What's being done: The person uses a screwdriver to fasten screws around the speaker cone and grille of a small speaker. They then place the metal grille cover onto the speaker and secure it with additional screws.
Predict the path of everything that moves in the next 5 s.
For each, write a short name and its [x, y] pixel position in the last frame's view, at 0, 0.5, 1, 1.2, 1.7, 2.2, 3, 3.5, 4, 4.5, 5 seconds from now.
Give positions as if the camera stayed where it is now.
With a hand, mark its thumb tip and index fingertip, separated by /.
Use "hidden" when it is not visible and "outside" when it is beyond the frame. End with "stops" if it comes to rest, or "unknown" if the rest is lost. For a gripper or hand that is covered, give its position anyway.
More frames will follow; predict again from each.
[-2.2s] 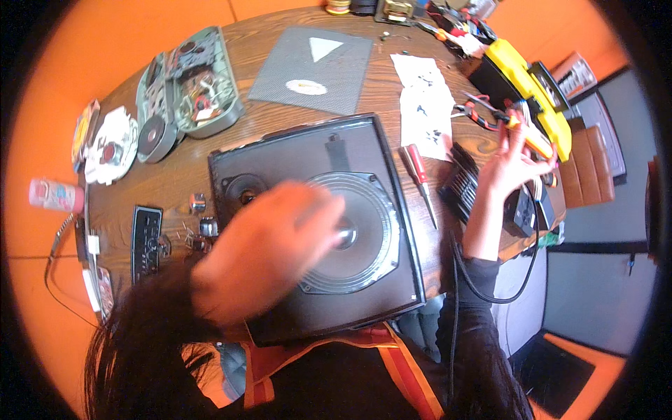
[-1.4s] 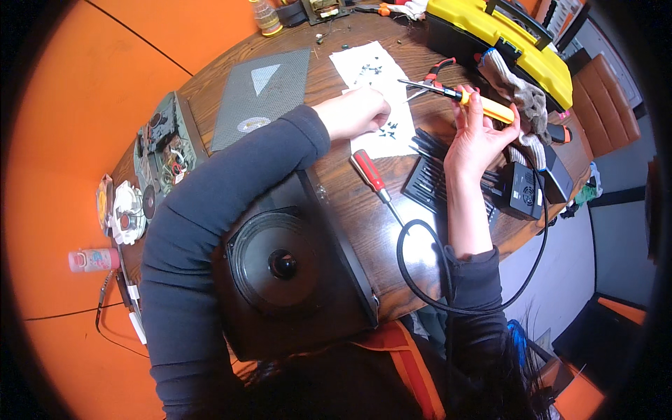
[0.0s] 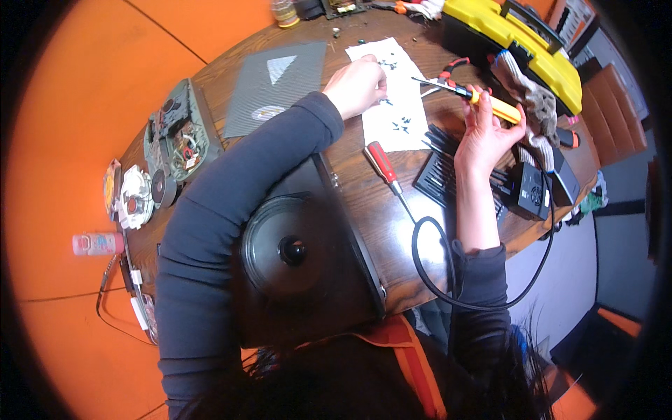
yellow-handled screwdriver: [475, 97] [469, 91] [414, 361] [383, 366] [332, 393] [372, 380] [287, 313] [269, 324] [266, 299] [255, 296] [244, 308]
small black screw: hidden [244, 289] [262, 344] [261, 349] [252, 348] [269, 346] [264, 305] [252, 313] [255, 310] [253, 313] [245, 322]
left hand: [385, 94]/[379, 91] [220, 288]/[257, 278] [244, 340]/[260, 335] [244, 344]/[258, 340] [242, 343]/[247, 339] [240, 355]/[260, 344] [332, 326]/[295, 303] [333, 326]/[297, 303] [332, 325]/[294, 302] [329, 324]/[293, 301] [345, 328]/[298, 302]
right hand: [480, 93]/[512, 105] [484, 92]/[517, 66] outside/[564, 397] outside/[524, 416] outside [373, 415]/[395, 389] [281, 308]/[293, 396] [258, 330]/outside [260, 301]/[229, 282] [258, 302]/[217, 263] [246, 307]/[181, 278]

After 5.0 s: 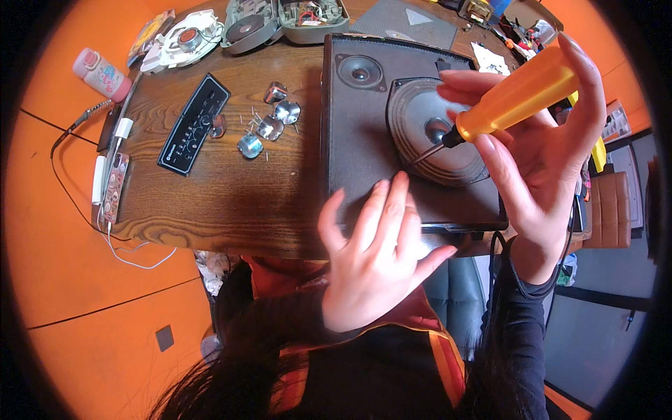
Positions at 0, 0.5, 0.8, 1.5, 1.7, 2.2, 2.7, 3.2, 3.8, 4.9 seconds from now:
yellow-handled screwdriver: [472, 124] [463, 115] [471, 118] [464, 111] [465, 115] [459, 123] [468, 113] [463, 110] [460, 111] [457, 110]
left hand: [439, 251]/[403, 201] [466, 256]/[432, 185] [468, 261]/[432, 188] [464, 257]/[433, 189] stops

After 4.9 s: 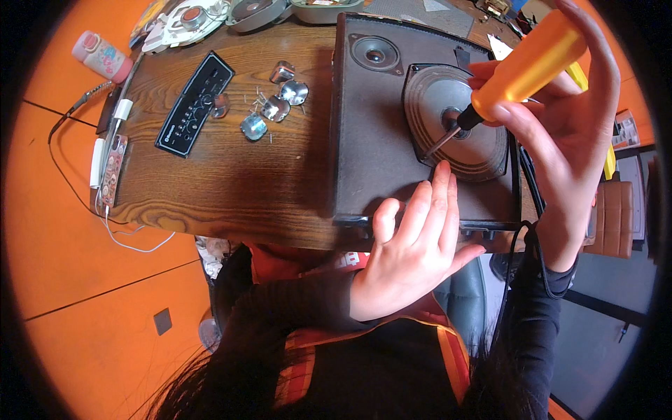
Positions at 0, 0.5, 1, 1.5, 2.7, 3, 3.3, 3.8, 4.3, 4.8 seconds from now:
yellow-handled screwdriver: [487, 102] [488, 105] [489, 102] [493, 96] [490, 111] [494, 114] [504, 121] [566, 103] [563, 116] [554, 117]
left hand: [471, 247]/[445, 179] [469, 246]/[445, 178] [472, 244]/[444, 177] [467, 244]/[445, 178] [471, 239]/[445, 179] [468, 239]/[447, 180] [463, 242]/[448, 179] [362, 122]/[397, 94] [490, 57]/[500, 56] [500, 79]/[503, 80]

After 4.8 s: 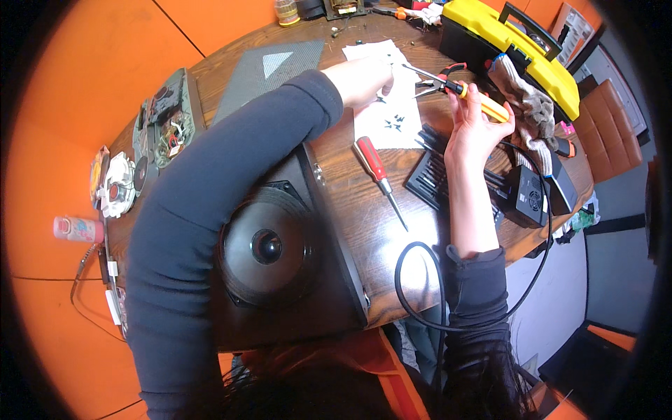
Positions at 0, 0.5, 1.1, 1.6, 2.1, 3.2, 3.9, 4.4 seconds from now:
yellow-handled screwdriver: [463, 90] [458, 91] [465, 79] [404, 251] [476, 75] [476, 97] [470, 81] [373, 359]
small metallic screw: hidden hidden [176, 209] [192, 292] [212, 203] hidden hidden hidden
small black screw: hidden hidden hidden hidden hidden [378, 101] [247, 273] [250, 346]
left hand: [376, 94]/[381, 90] [393, 112]/[393, 107] [151, 207]/[194, 203] [176, 295]/[195, 281] [201, 195]/[207, 198] [371, 98]/[372, 95] [237, 284]/[250, 263] [240, 342]/[245, 344]
right hand: [468, 86]/[501, 101] [466, 87]/[497, 100] [477, 78]/[512, 70] unknown

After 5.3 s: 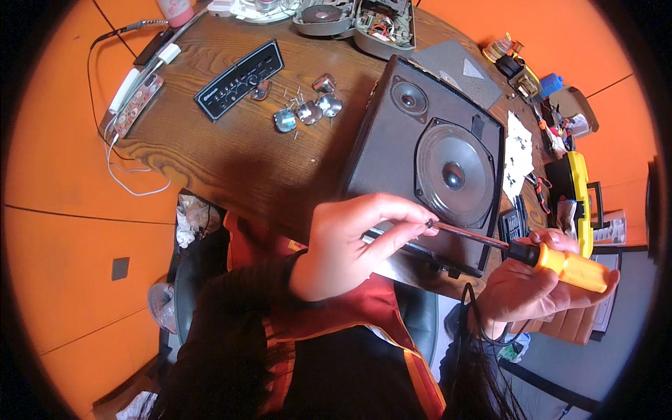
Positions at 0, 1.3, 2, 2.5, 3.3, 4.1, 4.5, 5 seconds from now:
yellow-handled screwdriver: [530, 254] [577, 202] [543, 106] [467, 58] [453, 50] [434, 33] [449, 39] [451, 43]
small black screw: [429, 224] [524, 150] [465, 97] [406, 77] [399, 77] [392, 73] [400, 81] [401, 81]
left hand: [409, 228]/[418, 215] [402, 178]/[418, 119] [402, 182]/[416, 125] [424, 195]/[418, 127] [427, 192]/[420, 127] unknown
right hand: [554, 274]/[614, 265] [587, 209]/[606, 225] [551, 99]/[607, 109] [465, 53]/[534, 18] [463, 48]/[539, 15] [427, 11]/outside [452, 34]/outside [455, 33]/outside

